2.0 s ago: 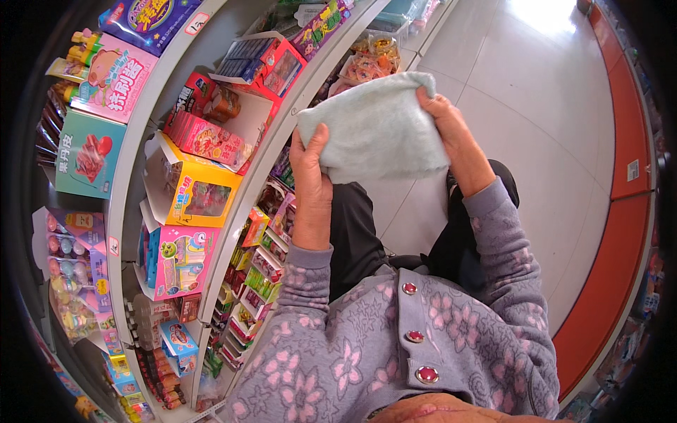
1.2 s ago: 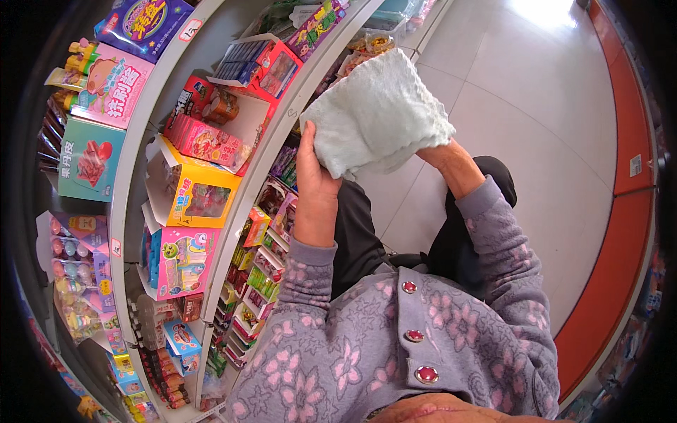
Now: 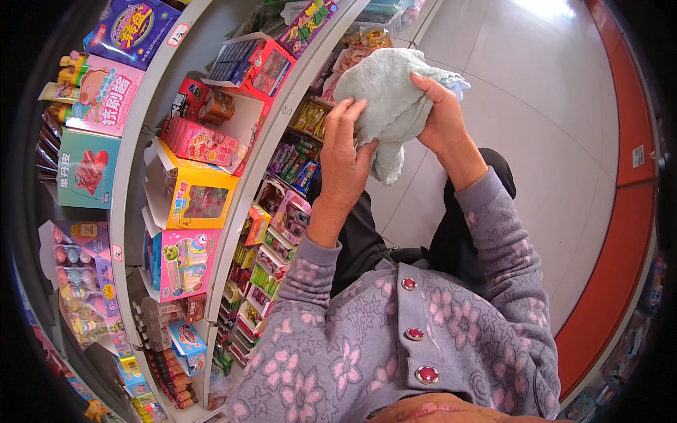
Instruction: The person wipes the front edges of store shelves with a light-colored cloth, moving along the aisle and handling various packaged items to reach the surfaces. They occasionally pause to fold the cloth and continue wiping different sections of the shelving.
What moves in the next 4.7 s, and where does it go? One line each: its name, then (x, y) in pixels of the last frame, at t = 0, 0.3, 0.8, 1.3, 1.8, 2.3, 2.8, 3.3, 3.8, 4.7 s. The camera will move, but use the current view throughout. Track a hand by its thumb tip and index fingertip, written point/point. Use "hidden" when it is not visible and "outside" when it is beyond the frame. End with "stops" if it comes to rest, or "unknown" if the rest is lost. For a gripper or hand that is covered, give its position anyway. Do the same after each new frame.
pale green cloth: (389, 103) (392, 98) (385, 91) (379, 114) (369, 130) (375, 129) (384, 119) (393, 115) (395, 111) (418, 105)
left hand: (372, 140)/(363, 109) (344, 132)/(341, 127) (375, 144)/(365, 135) (304, 120)/(301, 118) (286, 118)/(290, 105) (316, 123)/(319, 99) (316, 119)/(309, 104) (337, 136)/(328, 99) (358, 130)/(342, 120) (408, 167)/(412, 146)
right hand: (414, 73)/(394, 69) (427, 67)/(402, 63) (446, 64)/(412, 54) (438, 63)/(411, 61) (434, 65)/(405, 63) (427, 61)/(399, 59) (428, 65)/(404, 65) (432, 63)/(406, 61) (432, 61)/(405, 59) (444, 72)/(424, 62)

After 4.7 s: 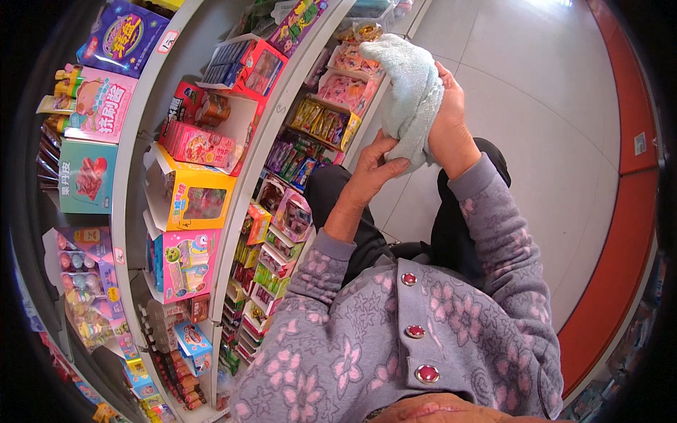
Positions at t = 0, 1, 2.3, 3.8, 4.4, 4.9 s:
pale green cloth: (410, 97) (358, 112) (378, 106) (366, 98) (375, 101) (377, 98)
left hand: (403, 160)/(406, 139) (329, 120)/(333, 96) (379, 118)/(389, 99) (353, 98)/(347, 105) (354, 99)/(352, 108) (348, 108)/(358, 114)
right hand: (435, 62)/(414, 53) (377, 99)/(367, 75) (392, 76)/(381, 72) (375, 94)/(361, 85) (387, 80)/(366, 85) (382, 82)/(378, 83)

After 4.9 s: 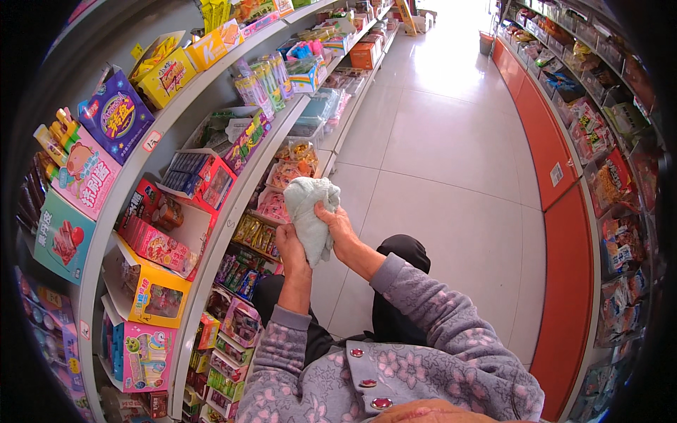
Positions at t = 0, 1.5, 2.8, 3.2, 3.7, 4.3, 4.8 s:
pale green cloth: (311, 214) (313, 293) (296, 242) (293, 243) (295, 244) (298, 235) (296, 254)
left hand: (287, 223)/(296, 228) (320, 257)/(314, 252) (267, 232)/(279, 229) (263, 230)/(276, 222) (267, 231)/(281, 222) (273, 233)/(284, 225) (273, 241)/(289, 232)
right hand: (315, 201)/(312, 201) (321, 294)/(299, 273) (297, 244)/(297, 202) (293, 264)/(286, 221) (300, 270)/(289, 228) (300, 259)/(302, 201) (290, 270)/(285, 233)

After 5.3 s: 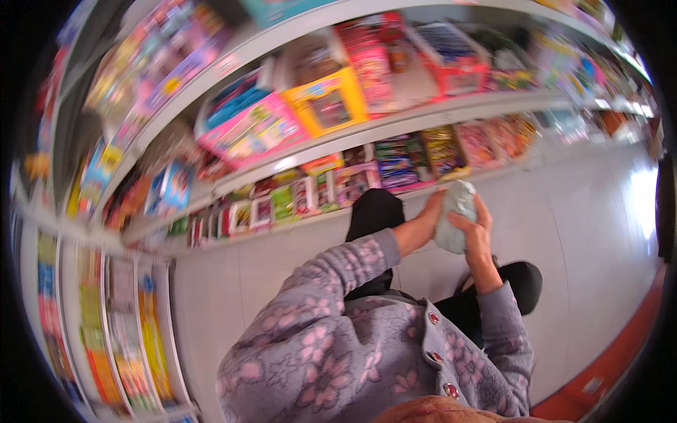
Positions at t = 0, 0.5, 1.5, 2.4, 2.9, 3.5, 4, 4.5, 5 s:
pale green cloth: (456, 216) (430, 210) (401, 201) (339, 262) (335, 268) (332, 281) (332, 286) stops
left hand: (447, 184)/(461, 192) (410, 189)/(421, 187) (379, 273)/(379, 269) (357, 304)/(358, 289) (347, 314)/(347, 302) (345, 317)/(346, 303) (345, 317)/(345, 304) (343, 315)/(349, 300) (345, 314)/(349, 299)
right hand: (451, 215)/(459, 192) (428, 211)/(421, 188) (398, 207)/(390, 179) (353, 269)/(332, 254) (348, 276)/(330, 266) (345, 288)/(327, 275) (344, 292)/(329, 279) (347, 295)/(334, 286) (347, 295)/(333, 285)

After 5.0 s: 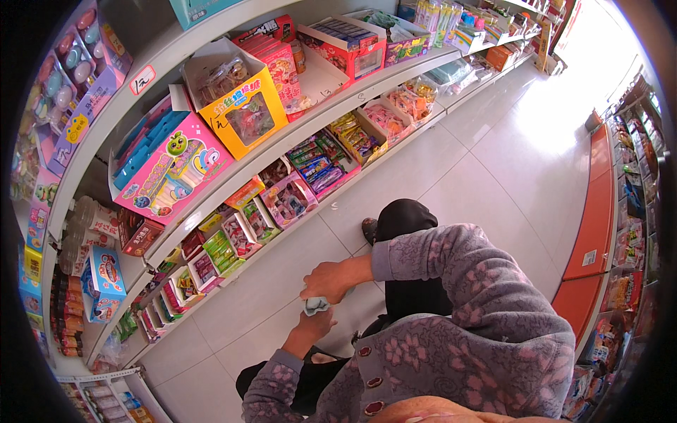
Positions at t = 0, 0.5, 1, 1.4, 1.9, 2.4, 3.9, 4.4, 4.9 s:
pale green cloth: (315, 304) (315, 305) (316, 313) (328, 296) (357, 262) (383, 227) (470, 66) (461, 63) (470, 63)
left hand: (334, 323)/(329, 308) (335, 322)/(329, 307) (335, 322)/(330, 309) (343, 316)/(341, 300) (368, 296)/(361, 284) (411, 274)/(403, 267) (467, 71)/(458, 64) (454, 52)/(442, 48) (460, 59)/(453, 55)
right hand: (330, 299)/(312, 298) (330, 300)/(311, 299) (330, 309)/(311, 306) (344, 293)/(325, 288) (371, 258)/(354, 255) (398, 223)/(379, 222) (480, 75)/(471, 61) (469, 73)/(460, 58) (477, 72)/(468, 57)

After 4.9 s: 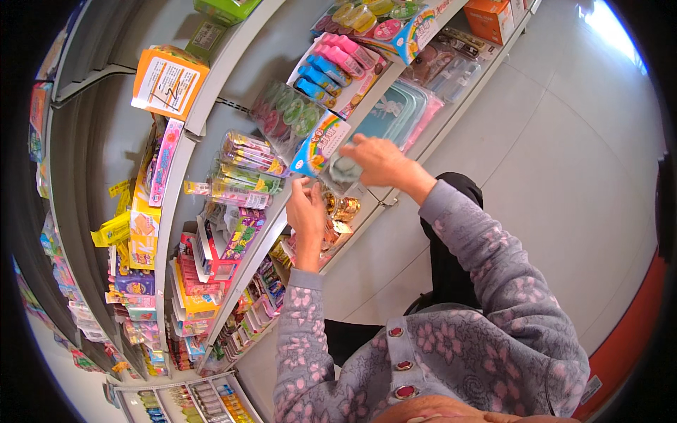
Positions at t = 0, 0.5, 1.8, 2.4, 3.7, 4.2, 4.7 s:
pale green cloth: (345, 168) (403, 80) (387, 88) (394, 87) (385, 138) (379, 146) (378, 146)
small yellow plastic cup: (359, 19) (359, 19) (359, 19) (359, 19) (359, 19) (358, 19) (343, 9)
left hand: (317, 183)/(308, 180) (347, 207)/(342, 202) (354, 143)/(348, 131) (393, 75)/(390, 43) (348, 26)/(322, 19) (361, 17)/(328, 16) (344, 11)/(310, 8)
right hand: (368, 172)/(343, 153) (418, 96)/(407, 69) (403, 102)/(394, 80) (405, 101)/(397, 77) (408, 145)/(385, 127) (401, 153)/(380, 140) (401, 154)/(379, 140)

